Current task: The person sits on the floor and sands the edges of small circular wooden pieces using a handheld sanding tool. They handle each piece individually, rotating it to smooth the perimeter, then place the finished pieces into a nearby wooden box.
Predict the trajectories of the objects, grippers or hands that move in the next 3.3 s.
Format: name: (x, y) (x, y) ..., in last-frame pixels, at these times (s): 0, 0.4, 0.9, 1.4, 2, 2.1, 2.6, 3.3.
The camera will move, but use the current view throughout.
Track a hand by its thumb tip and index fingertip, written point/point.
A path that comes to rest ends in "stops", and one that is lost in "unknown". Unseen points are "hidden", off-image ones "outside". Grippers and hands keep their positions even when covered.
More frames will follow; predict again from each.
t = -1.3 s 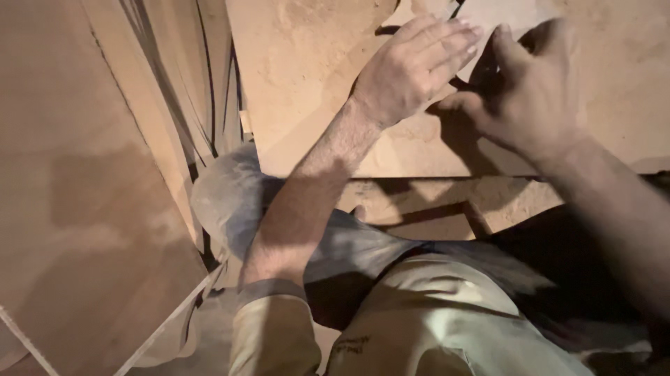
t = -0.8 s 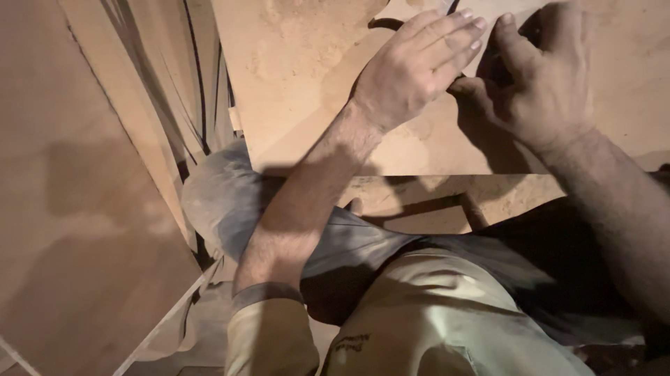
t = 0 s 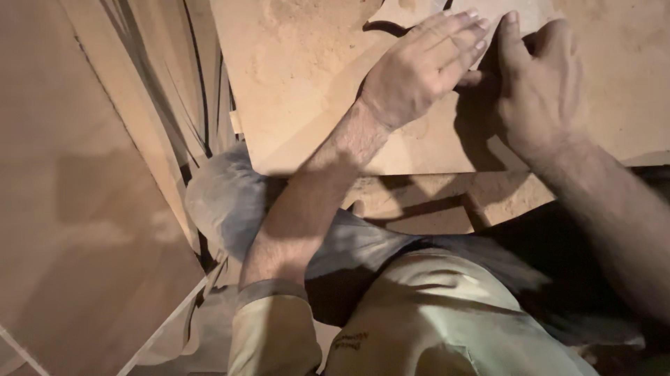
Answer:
round wooden disc: (495, 28) (486, 25) (476, 28) (484, 25) (487, 83) (488, 82) (483, 90) (493, 80)
left hand: (475, 73)/(482, 35) (466, 57)/(484, 40) (483, 65)/(482, 46) (451, 56)/(464, 21) (433, 80)/(448, 54) (433, 79)/(449, 51) (437, 85)/(451, 59) (459, 106)/(453, 61)
right hand: (508, 65)/(512, 13) (505, 56)/(504, 12) (548, 21)/(535, 18) (530, 57)/(532, 19) (559, 58)/(527, 50) (561, 51)/(528, 46) (531, 69)/(508, 60) (469, 146)/(471, 98)

